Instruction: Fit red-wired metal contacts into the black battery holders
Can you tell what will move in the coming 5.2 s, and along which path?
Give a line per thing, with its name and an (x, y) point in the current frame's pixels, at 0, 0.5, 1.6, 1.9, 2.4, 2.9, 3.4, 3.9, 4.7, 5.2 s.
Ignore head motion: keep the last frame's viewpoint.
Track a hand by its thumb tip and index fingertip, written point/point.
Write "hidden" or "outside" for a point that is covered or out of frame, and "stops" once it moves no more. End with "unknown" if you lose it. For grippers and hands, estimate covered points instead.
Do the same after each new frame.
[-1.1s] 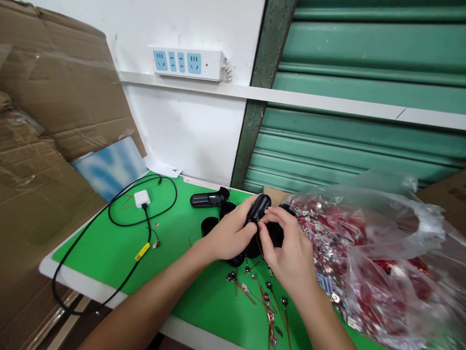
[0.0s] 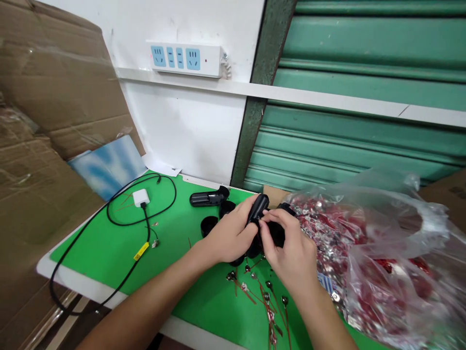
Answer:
black battery holder: (256, 220) (257, 217) (262, 227) (261, 227) (262, 224) (262, 221) (263, 222) (262, 221) (230, 258) (230, 186)
left hand: (256, 222)/(264, 197) (254, 225)/(261, 195) (259, 221)/(271, 204) (260, 224)/(272, 205) (261, 223)/(271, 201) (261, 224)/(270, 203) (260, 222)/(271, 202) (261, 220)/(270, 201) (234, 252)/(241, 225) (229, 176)/(236, 175)
right hand: (264, 222)/(267, 211) (264, 223)/(261, 223) (269, 227)/(279, 195) (264, 227)/(278, 191) (263, 224)/(275, 193) (261, 224)/(274, 195) (260, 224)/(273, 195) (268, 220)/(273, 194) (279, 220)/(263, 208) (240, 282)/(244, 292)

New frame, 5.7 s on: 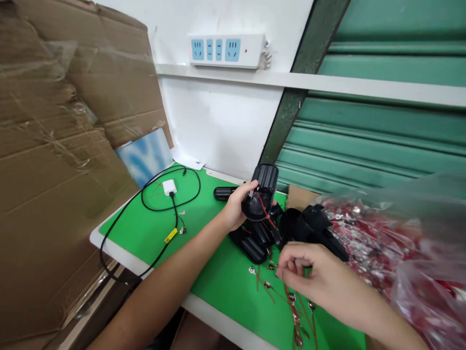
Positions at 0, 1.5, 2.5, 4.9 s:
black battery holder: (261, 192) (278, 225) (285, 220) hidden
black battery holder: (249, 245) (249, 245) (249, 245) (233, 232)
red-wired metal contact: (275, 268) (295, 226) (297, 224) hidden
left hand: (260, 179)/(276, 186) (284, 216)/(296, 211) (281, 218)/(287, 208) unknown
right hand: (278, 266)/(285, 282) (301, 226)/(297, 231) (302, 228)/(299, 216) (248, 246)/(241, 247)

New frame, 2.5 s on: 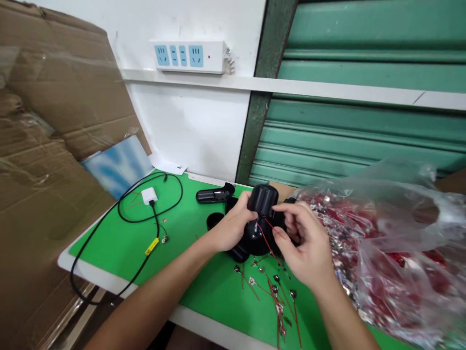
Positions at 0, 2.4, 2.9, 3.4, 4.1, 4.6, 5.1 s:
black battery holder: (233, 249) (214, 233) (201, 243) (251, 224) (273, 222) (272, 229) (261, 210)
right hand: (274, 221)/(270, 210) (228, 245)/(222, 247) (235, 251)/(215, 238) (284, 228)/(271, 219) (296, 212)/(296, 197) (287, 212)/(285, 205) (290, 215)/(283, 218)

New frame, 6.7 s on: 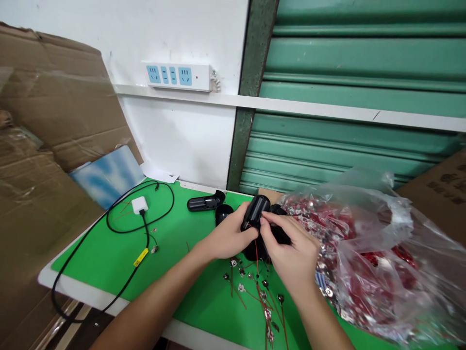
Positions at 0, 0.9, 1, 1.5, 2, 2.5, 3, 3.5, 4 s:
right hand: (267, 219)/(260, 216) (260, 222)/(258, 210) (260, 222)/(259, 209) (261, 223)/(258, 212) (262, 223)/(256, 214) (262, 224)/(256, 218) (270, 219)/(279, 197) (261, 222)/(277, 191) (260, 223)/(271, 195)

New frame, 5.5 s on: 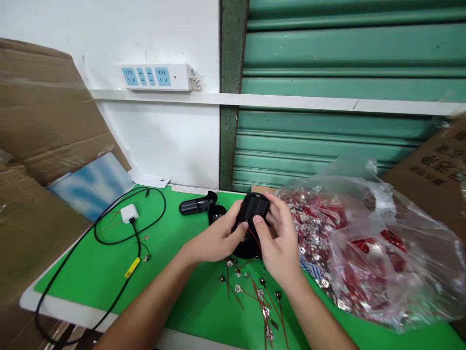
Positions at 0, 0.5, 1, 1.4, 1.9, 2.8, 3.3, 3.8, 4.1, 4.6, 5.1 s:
black battery holder: (250, 222) (202, 188) (206, 189) (208, 189) (210, 192) (231, 225) (233, 216) (238, 220) (238, 224) stops
red-wired metal contact: hidden hidden hidden (244, 291) (239, 275) (259, 226) (270, 208) (263, 212) (255, 216) (249, 217) (247, 218)
left hand: (251, 223)/(259, 203) (201, 186)/(207, 177) (204, 186)/(207, 180) (201, 181)/(209, 179) (202, 178)/(214, 178) (238, 218)/(251, 222) (235, 208)/(253, 210) (242, 208)/(233, 219) (243, 210)/(231, 224) (242, 208)/(227, 223) (241, 210)/(237, 223)
right hand: (256, 214)/(261, 195) (238, 231)/(237, 230) (237, 303)/(238, 302) (256, 298)/(253, 300) (253, 295)/(249, 297) (260, 227)/(259, 231) (259, 210)/(264, 207) (259, 214)/(256, 219) (250, 220)/(248, 226) (247, 220)/(244, 226) (248, 221)/(241, 224)

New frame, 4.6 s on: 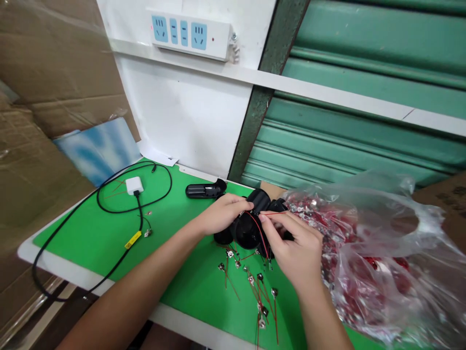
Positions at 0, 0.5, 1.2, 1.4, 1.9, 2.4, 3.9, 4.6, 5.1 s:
black battery holder: (251, 218) (252, 218) (260, 215) (260, 215) (260, 214) (260, 213) (259, 214) (250, 215) (256, 214)
red-wired metal contact: (267, 213) (263, 213) (262, 226) (262, 227) (263, 224) (260, 228) hidden (256, 216) (266, 216)
left hand: (262, 203)/(240, 215) (258, 204)/(249, 216) (269, 217)/(266, 203) (268, 216)/(266, 204) (266, 213)/(263, 205) (263, 213)/(262, 205) (264, 213)/(265, 197) (252, 199)/(260, 194) (256, 208)/(265, 191)
right hand: (263, 216)/(259, 221) (264, 217)/(255, 219) (269, 218)/(277, 187) (269, 220)/(278, 187) (267, 216)/(274, 190) (266, 216)/(275, 190) (267, 216)/(275, 186) (264, 218)/(256, 217) (272, 217)/(265, 206)

